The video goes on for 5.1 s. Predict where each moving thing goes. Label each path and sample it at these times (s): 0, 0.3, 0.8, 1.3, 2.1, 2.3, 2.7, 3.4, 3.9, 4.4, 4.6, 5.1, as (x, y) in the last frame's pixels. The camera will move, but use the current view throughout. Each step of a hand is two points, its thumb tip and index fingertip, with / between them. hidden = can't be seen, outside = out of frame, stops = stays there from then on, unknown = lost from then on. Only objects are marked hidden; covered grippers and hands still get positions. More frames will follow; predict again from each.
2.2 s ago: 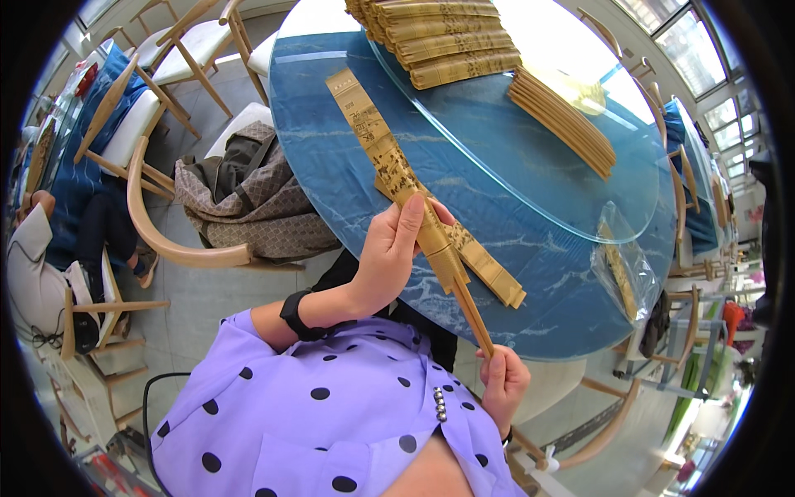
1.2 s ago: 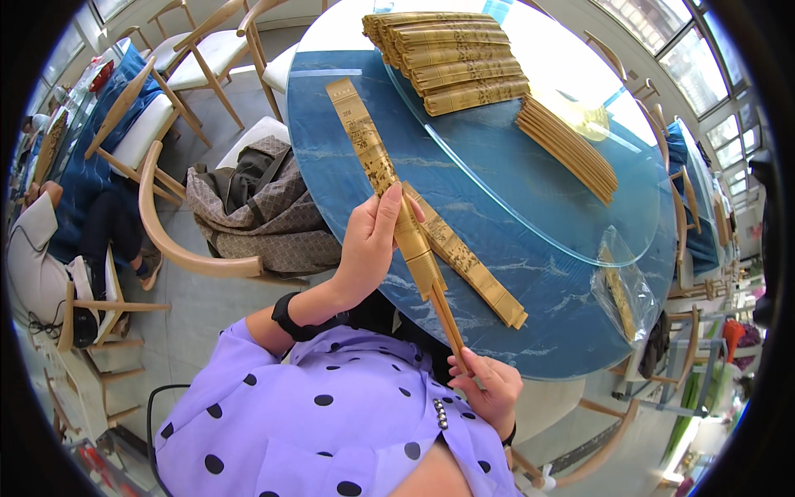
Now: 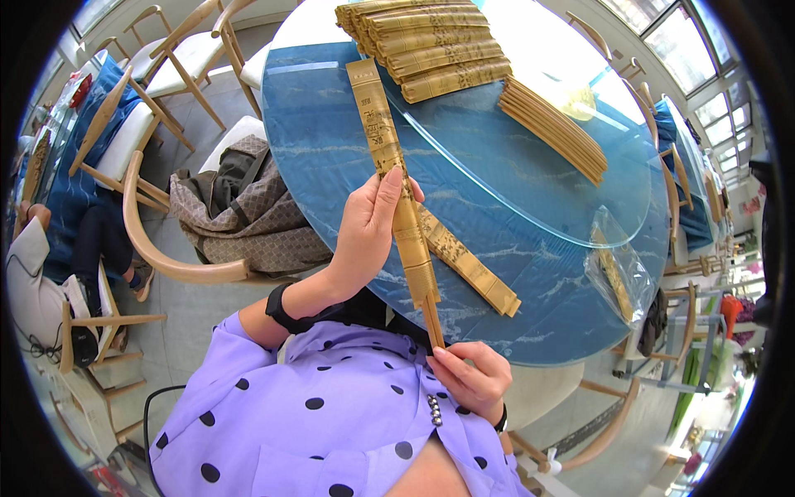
gold printed chopstick sleeve: (395, 178) (402, 193) (410, 212) (412, 216) (423, 221) (433, 223) (439, 225) (441, 216) (430, 188) (466, 181) (496, 186) (458, 28)
left hand: (389, 171)/(415, 200) (402, 188)/(425, 221) (406, 201)/(426, 234) (408, 194)/(425, 224) (427, 200)/(432, 232) (439, 212)/(438, 244) (445, 214)/(448, 241) (439, 215)/(446, 244) (435, 207)/(442, 228) (471, 246)/(464, 257) (483, 266)/(473, 271) (417, 34)/(402, 42)
right hand: (431, 356)/(437, 349) (432, 354)/(439, 348) (431, 352)/(439, 344) (429, 351)/(439, 340) (428, 352)/(432, 337) (424, 349)/(426, 335) (415, 340)/(424, 312) (412, 335)/(419, 306) (424, 326)/(427, 304) (455, 306)/(460, 289) (464, 305)/(472, 290) (519, 264)/(525, 255)

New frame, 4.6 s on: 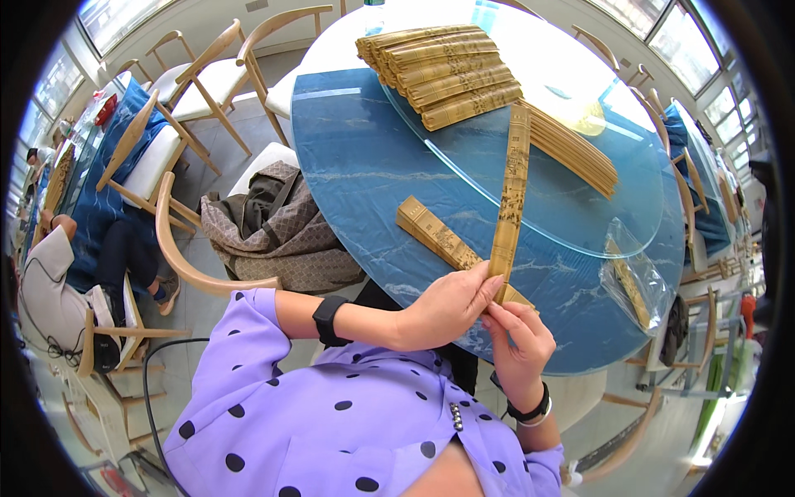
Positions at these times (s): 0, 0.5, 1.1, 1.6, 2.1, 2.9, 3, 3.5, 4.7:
gold printed chopstick sleeve: (512, 205) (471, 58) (464, 79) hidden hidden hidden hidden hidden hidden
pair of wooden chopsticks: hidden hidden hidden hidden hidden (552, 191) (551, 197) (525, 276) (545, 305)
left hand: (501, 278)/(493, 285) (435, 66)/(421, 74) (429, 89)/(406, 85) (438, 114)/(418, 104) (430, 71)/(412, 69) (453, 222)/(439, 216) (454, 264)/(443, 256) (417, 217)/(449, 189) (484, 309)/(508, 288)
right hand: (485, 316)/(492, 302) (536, 278)/(541, 269) (571, 180)/(575, 172) (564, 172)/(569, 167) (563, 173)/(568, 171) (555, 196)/(565, 193) (554, 203)/(566, 200) (524, 281)/(541, 276) (527, 326)/(524, 321)

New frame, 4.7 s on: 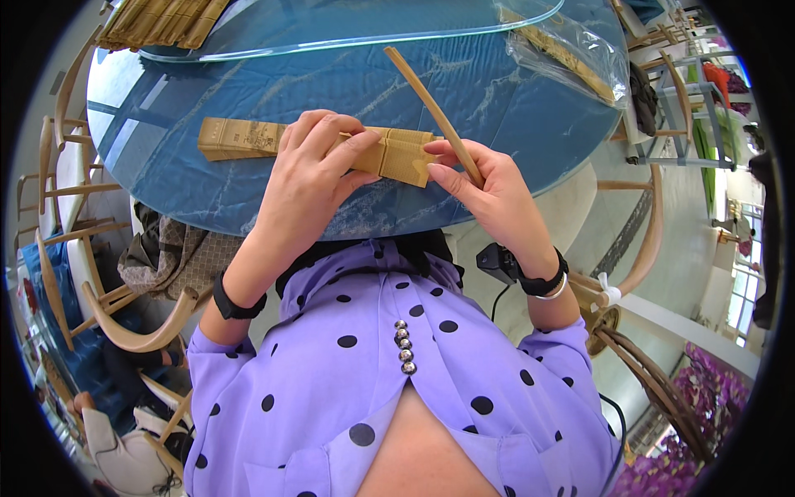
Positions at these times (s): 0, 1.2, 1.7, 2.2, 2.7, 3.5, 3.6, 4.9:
gold printed chopstick sleeve: (311, 143) (295, 158) (279, 162) (279, 161) (270, 157) (252, 133) (251, 130) (218, 134)
pair of wooden chopsticks: (445, 127) (420, 122) (496, 174) (497, 185) (473, 186) (415, 202) (412, 204) (401, 188)
left hand: (367, 176)/(375, 135) (396, 206)/(399, 164) (380, 188)/(368, 143) (381, 184)/(367, 143) (378, 186)/(374, 145) (300, 161)/(338, 162) (294, 158)/(332, 149) (247, 148)/(287, 140)
right hand: (433, 166)/(431, 160) (397, 186)/(406, 181) (478, 196)/(516, 169) (475, 200)/(502, 172) (460, 202)/(472, 165) (405, 216)/(413, 177) (402, 217)/(409, 176) (482, 233)/(495, 227)

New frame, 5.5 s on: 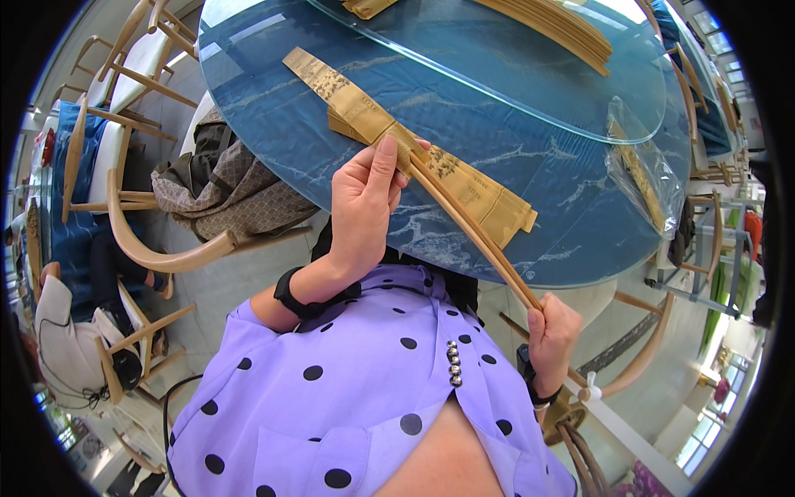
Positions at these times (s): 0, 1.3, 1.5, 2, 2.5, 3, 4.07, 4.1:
gold printed chopstick sleeve: (352, 104) (356, 90) (351, 91) (331, 105) (339, 89) (374, 87) (389, 105) (390, 104)
pair of wooden chopsticks: (478, 236) (471, 236) (470, 229) (469, 206) (461, 226) (480, 222) (485, 235) (485, 235)
left hand: (383, 137)/(422, 147) (396, 128)/(429, 147) (391, 123)/(425, 144) (347, 111)/(383, 122) (374, 111)/(413, 132) (412, 128)/(446, 144) (438, 147)/(457, 161) (438, 148)/(458, 163)
right hand: (523, 308)/(540, 319) (491, 313)/(513, 283) (514, 302)/(520, 282) (539, 266)/(546, 239) (511, 297)/(507, 280) (524, 298)/(521, 284) stops

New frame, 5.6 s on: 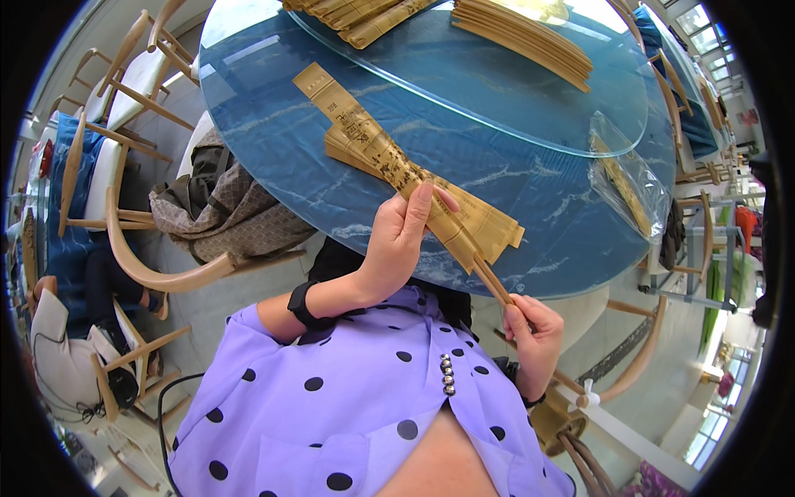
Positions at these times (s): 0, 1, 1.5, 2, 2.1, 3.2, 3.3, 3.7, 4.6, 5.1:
gold printed chopstick sleeve: (391, 162) (409, 173) (409, 168) (414, 180) (414, 180) (408, 175) (408, 175) (408, 177) (417, 183) (427, 191)
pair of wooden chopsticks: (491, 281) (490, 285) (497, 286) (496, 288) (495, 290) (481, 289) (479, 294) (479, 295) hidden hidden
left hand: (422, 181)/(453, 209) (407, 172)/(443, 195) (417, 173)/(445, 194) (414, 176)/(445, 195) (413, 176)/(444, 195) (405, 156)/(434, 181) (404, 155)/(434, 181) (405, 162)/(434, 190) (414, 167)/(437, 197) (427, 177)/(440, 206)
right hand: (507, 307)/(504, 294) (501, 302)/(497, 290) (506, 303)/(502, 291) (502, 303)/(498, 291) (501, 303)/(498, 291) (480, 306)/(493, 289) (477, 308)/(492, 292) (475, 307)/(491, 294) (467, 306)/(481, 291) (453, 310)/(465, 298)

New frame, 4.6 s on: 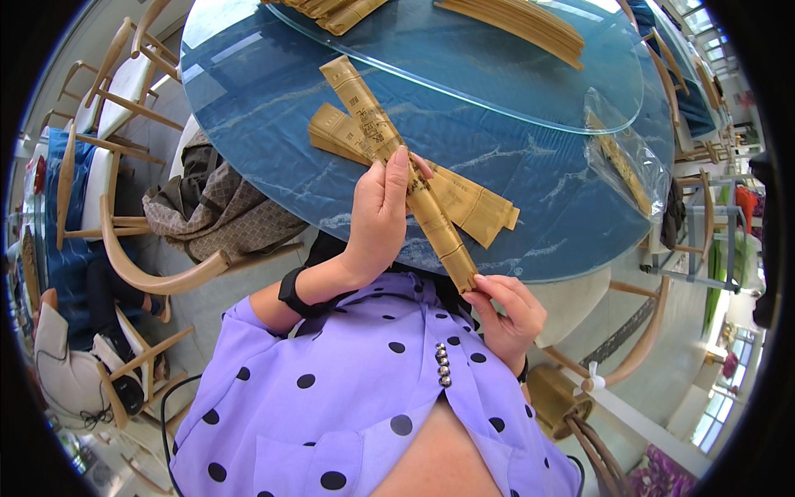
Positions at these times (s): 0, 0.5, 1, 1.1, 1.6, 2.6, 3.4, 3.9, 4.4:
gold printed chopstick sleeve: (404, 168) (414, 175) (416, 171) (415, 167) (422, 152) outside hidden hidden hidden
pair of wooden chopsticks: hidden hidden hidden hidden hidden hidden (513, 30) (507, 35) (515, 50)
left hand: (399, 151)/(426, 181) (413, 161)/(430, 190) (420, 160)/(429, 193) (421, 159)/(428, 193) (427, 160)/(434, 196) outside outside (406, 221)/(430, 178) (409, 220)/(417, 179)
right hand: (463, 292)/(477, 277) (448, 298)/(460, 285) (443, 297)/(455, 289) (444, 297)/(454, 289) (440, 291)/(436, 266) (489, 252)/(498, 231) (524, 65)/(527, 55) (516, 50)/(529, 46) (534, 69)/(546, 69)

